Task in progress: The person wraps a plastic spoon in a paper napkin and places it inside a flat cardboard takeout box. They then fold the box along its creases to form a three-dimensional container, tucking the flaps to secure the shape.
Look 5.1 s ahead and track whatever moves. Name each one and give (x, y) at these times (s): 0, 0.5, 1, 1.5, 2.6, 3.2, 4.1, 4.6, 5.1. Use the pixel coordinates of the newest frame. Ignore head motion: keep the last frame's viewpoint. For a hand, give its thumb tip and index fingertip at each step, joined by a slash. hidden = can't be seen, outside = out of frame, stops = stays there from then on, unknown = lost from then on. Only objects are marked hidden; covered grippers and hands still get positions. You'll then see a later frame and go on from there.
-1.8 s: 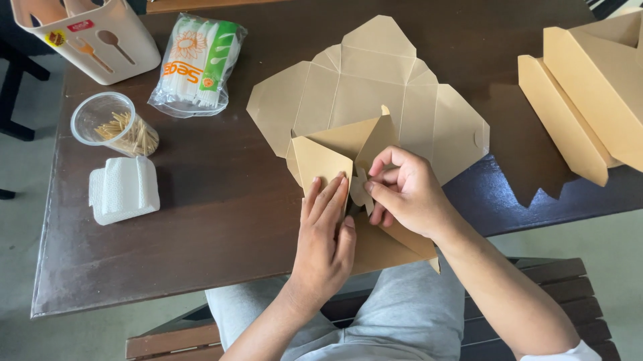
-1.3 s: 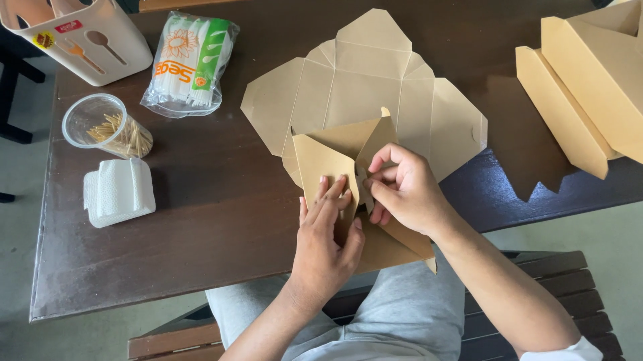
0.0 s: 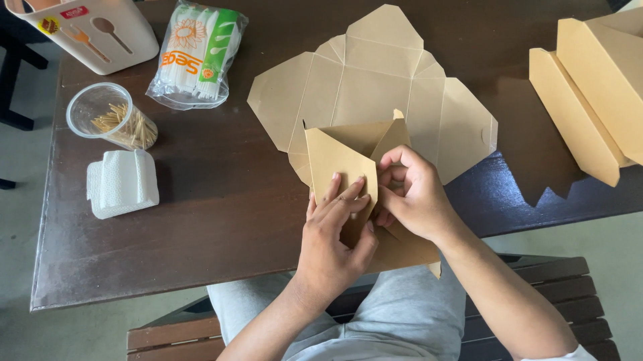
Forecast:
left hand: (368, 228)/(370, 200) (365, 226)/(370, 200) (362, 222)/(363, 186) (353, 220)/(355, 179) (367, 224)/(368, 193) (365, 188)/(351, 157) (352, 186)/(352, 159) (359, 189)/(359, 167) (359, 220)/(364, 185)
right hand: (373, 189)/(377, 171) (375, 185)/(384, 170) (376, 185)/(383, 173) (374, 186)/(381, 175) (382, 185)/(381, 171) (372, 182)/(373, 171) (384, 181)/(383, 160) (375, 198)/(364, 176) (376, 200)/(370, 184)

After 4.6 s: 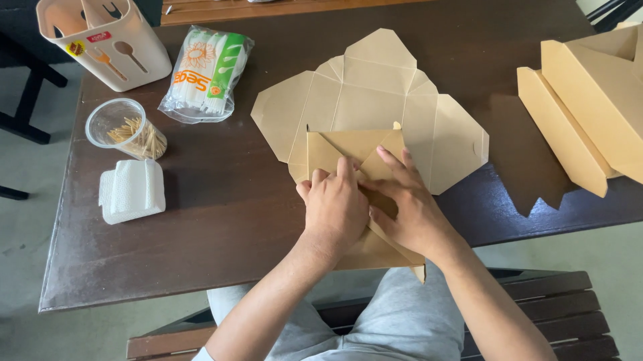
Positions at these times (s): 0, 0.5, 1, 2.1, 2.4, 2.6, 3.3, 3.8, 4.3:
folded brown cardboard takeout box: (363, 198) (362, 201) (361, 200) (359, 203) (359, 206) (362, 208) (393, 199) (387, 189) (383, 185)
left hand: (355, 198)/(355, 176) (355, 227)/(360, 194) (365, 231)/(363, 197) (320, 227)/(326, 204) (317, 234)/(317, 205) (316, 234)/(315, 199) (344, 232)/(339, 192) (377, 238)/(345, 163) (378, 210)/(361, 164)
right hand: (370, 206)/(360, 185) (371, 208)/(366, 192) (380, 200)/(373, 184) (424, 262)/(403, 228) (419, 256)/(406, 245) (417, 255)/(412, 224) (435, 250)/(432, 200) (415, 223)/(446, 174) (380, 214)/(401, 185)

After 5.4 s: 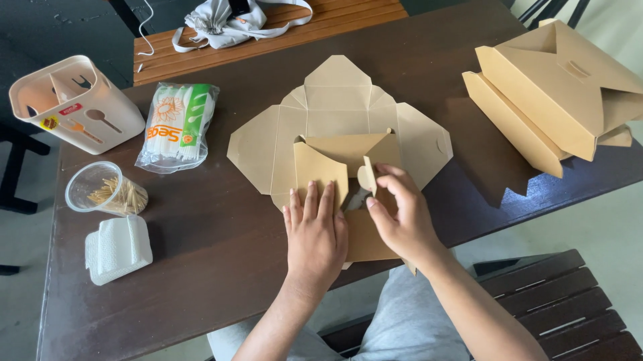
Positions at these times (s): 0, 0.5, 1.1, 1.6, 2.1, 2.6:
left hand: (338, 215)/(331, 184) (345, 204)/(337, 192) (336, 196)/(341, 195) (347, 199)/(348, 190) (347, 199)/(351, 188) (335, 208)/(317, 189)
right hand: (368, 194)/(372, 191) (363, 188)/(365, 190) (366, 187)/(361, 189) (368, 186)/(361, 191) (361, 185)/(356, 188) (365, 187)/(363, 191)

